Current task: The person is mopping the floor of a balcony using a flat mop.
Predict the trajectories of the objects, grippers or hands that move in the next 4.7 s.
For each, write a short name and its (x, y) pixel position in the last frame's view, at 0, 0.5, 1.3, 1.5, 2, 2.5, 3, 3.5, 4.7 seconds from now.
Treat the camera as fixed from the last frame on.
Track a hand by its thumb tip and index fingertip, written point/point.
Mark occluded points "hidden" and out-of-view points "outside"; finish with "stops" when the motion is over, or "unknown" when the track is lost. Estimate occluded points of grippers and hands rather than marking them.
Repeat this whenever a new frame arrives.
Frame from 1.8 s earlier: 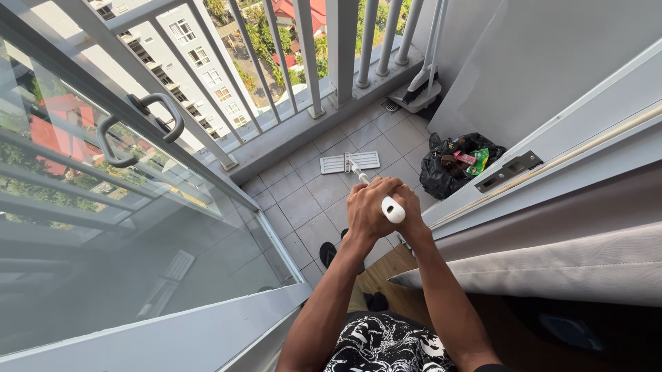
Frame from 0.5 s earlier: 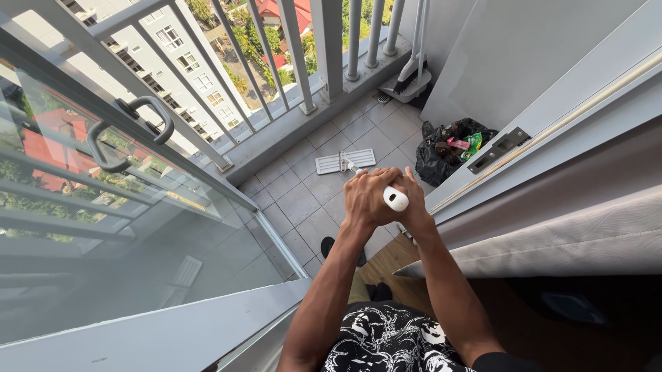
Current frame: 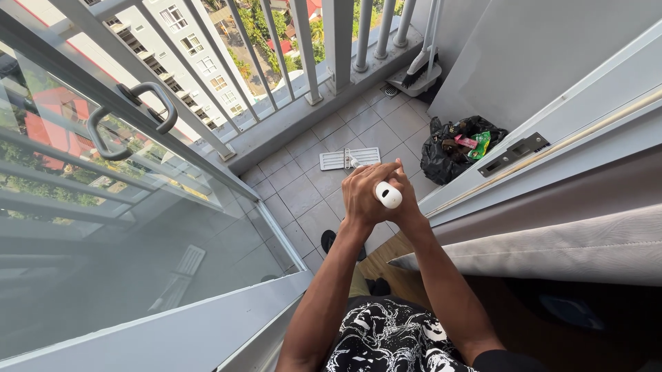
white flat mop: (354, 162) (354, 147) (356, 159) (350, 162) (351, 146) (352, 145) (352, 161) (351, 151) (340, 157)
left hand: (401, 176)/(397, 165) (384, 188)/(384, 175) (396, 203)/(385, 200) (394, 196)/(382, 196) (384, 194)/(382, 181) (384, 184)/(378, 187) (394, 187)/(383, 192) (385, 188)/(378, 191) (370, 188)/(360, 193)
right hand: (365, 196)/(377, 191) (363, 198)/(361, 173) (386, 202)/(367, 188) (380, 197)/(356, 182) (368, 197)/(346, 187) (364, 184)/(365, 173) (369, 180)/(367, 171) (367, 183)/(362, 172) (352, 189)/(343, 181)

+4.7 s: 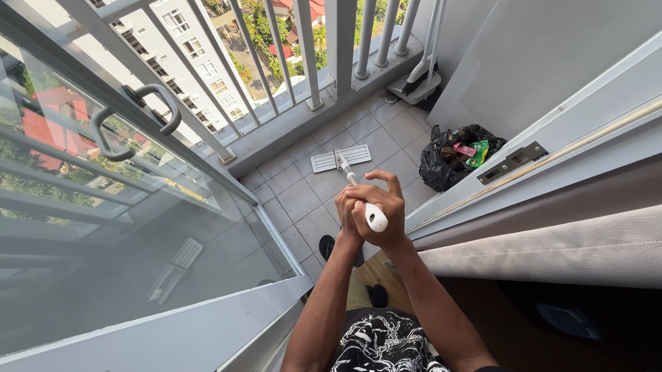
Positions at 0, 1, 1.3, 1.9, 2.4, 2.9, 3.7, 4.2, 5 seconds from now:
white flat mop: (346, 167) (350, 167) (348, 164) (351, 146) (354, 152) (354, 147) (357, 150) (360, 161) (362, 143)
left hand: (376, 198)/(366, 204) (383, 197)/(378, 200) (379, 193)/(379, 180) (382, 196)/(372, 177) (398, 205)/(386, 188) (389, 195)/(374, 172) (391, 198)/(380, 171) (395, 202)/(392, 175) (374, 196)/(369, 189)
right hand: (359, 201)/(350, 193) (366, 200)/(358, 186) (359, 197)/(347, 187) (363, 194)/(355, 184) (375, 200)/(366, 193) (371, 189)/(361, 181) (371, 196)/(364, 185) (374, 191)/(366, 181) (365, 191)/(363, 186)

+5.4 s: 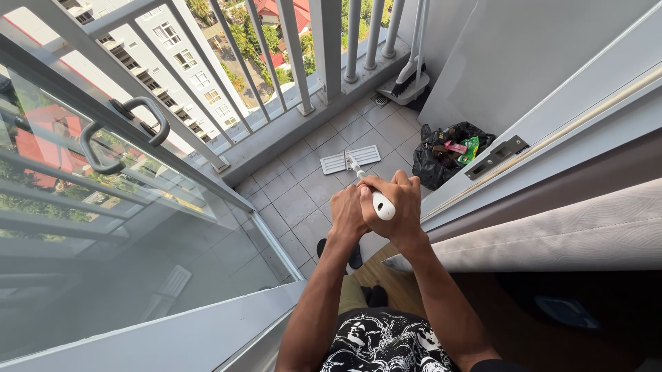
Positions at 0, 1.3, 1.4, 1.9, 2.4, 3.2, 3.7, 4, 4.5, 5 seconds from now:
white flat mop: (355, 166) (361, 167) (361, 169) (359, 160) (360, 151) (361, 155) (363, 159) (364, 163) (364, 154) (368, 157)
left hand: (376, 206)/(366, 205) (395, 209)/(378, 190) (396, 211)/(379, 189) (383, 205)/(372, 183) (377, 209)/(372, 187) (379, 198)/(369, 176) (373, 208)/(368, 197) (385, 199)/(378, 184) (380, 198)/(373, 179) (387, 208)/(382, 188)

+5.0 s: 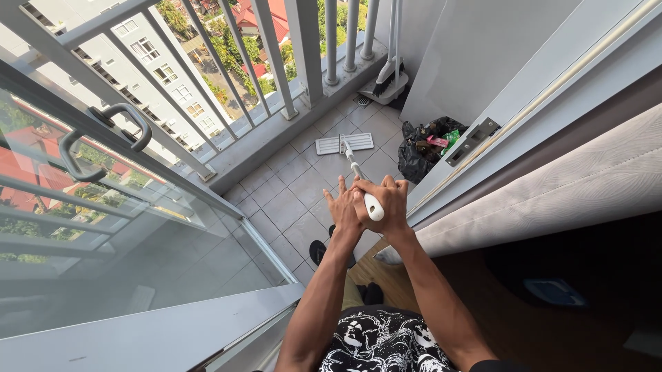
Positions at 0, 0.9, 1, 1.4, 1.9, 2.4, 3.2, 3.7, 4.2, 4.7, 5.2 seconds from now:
white flat mop: (350, 154) (351, 164) (350, 161) (350, 160) (350, 150) (351, 146) (351, 144) (349, 143) (334, 171) (336, 165) (342, 155)
left hand: (372, 204)/(366, 184) (376, 194)/(368, 183) (375, 194)/(367, 183) (373, 198)/(365, 180) (356, 194)/(335, 178) (382, 193)/(384, 181) (386, 196)/(370, 208) (380, 186)/(379, 199) (391, 182)/(399, 201) (390, 200)/(401, 204) (376, 191)/(389, 196)
right hand: (356, 195)/(353, 188) (355, 190)/(353, 180) (353, 189)/(353, 179) (354, 193)/(350, 183) (356, 187)/(352, 179) (363, 183)/(357, 173) (361, 188)/(362, 181) (358, 190)/(359, 159) (396, 171)/(366, 166) (391, 197)/(365, 184) (380, 190)/(361, 180)

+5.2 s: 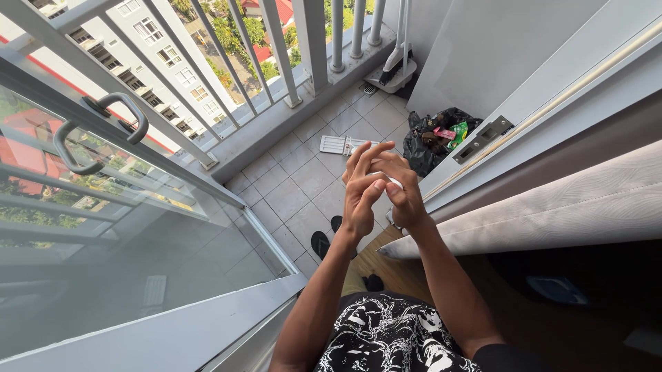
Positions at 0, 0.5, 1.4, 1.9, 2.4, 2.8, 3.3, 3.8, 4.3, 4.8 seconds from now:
white flat mop: (348, 148) (355, 129) (361, 129) (363, 127) (363, 137) (358, 148) (361, 137) (364, 124) (366, 123) (365, 140)
left hand: (383, 187)/(396, 192) (368, 175)/(375, 190) (372, 182)/(376, 185) (377, 180)/(380, 188) (384, 169)/(392, 174) (393, 190)/(399, 197) (388, 183)/(394, 181) (381, 173)/(384, 179) (381, 175)/(384, 179) (385, 166)/(391, 176)
right hand: (388, 187)/(366, 174) (363, 184)/(358, 171) (366, 181)/(364, 175) (370, 181)/(369, 173) (390, 167)/(373, 169) (386, 187)/(376, 186) (382, 181)/(375, 181) (375, 170)/(369, 172) (375, 176)/(368, 170) (383, 175)/(370, 158)

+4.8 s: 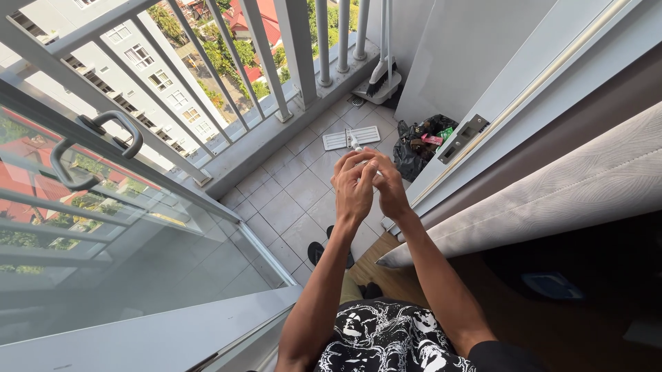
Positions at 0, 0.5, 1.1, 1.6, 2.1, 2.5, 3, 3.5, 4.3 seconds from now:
white flat mop: (354, 142) (352, 141) (358, 127) (358, 128) (337, 158) (352, 156) (358, 141) (355, 129) (358, 146)
left hand: (374, 165)/(381, 175) (391, 179)/(389, 187) (382, 181)/(375, 187) (376, 178)/(368, 186) (393, 181)/(387, 188) (407, 183)/(396, 188) (391, 182)/(385, 183) (386, 178)/(380, 175) (394, 196)/(387, 193)
right hand: (373, 173)/(360, 159) (384, 178)/(369, 184) (365, 179)/(363, 175) (360, 189)/(360, 169) (374, 180)/(374, 160) (376, 186)/(384, 171) (366, 185)/(376, 156) (364, 173)/(370, 152) (375, 188)/(375, 178)

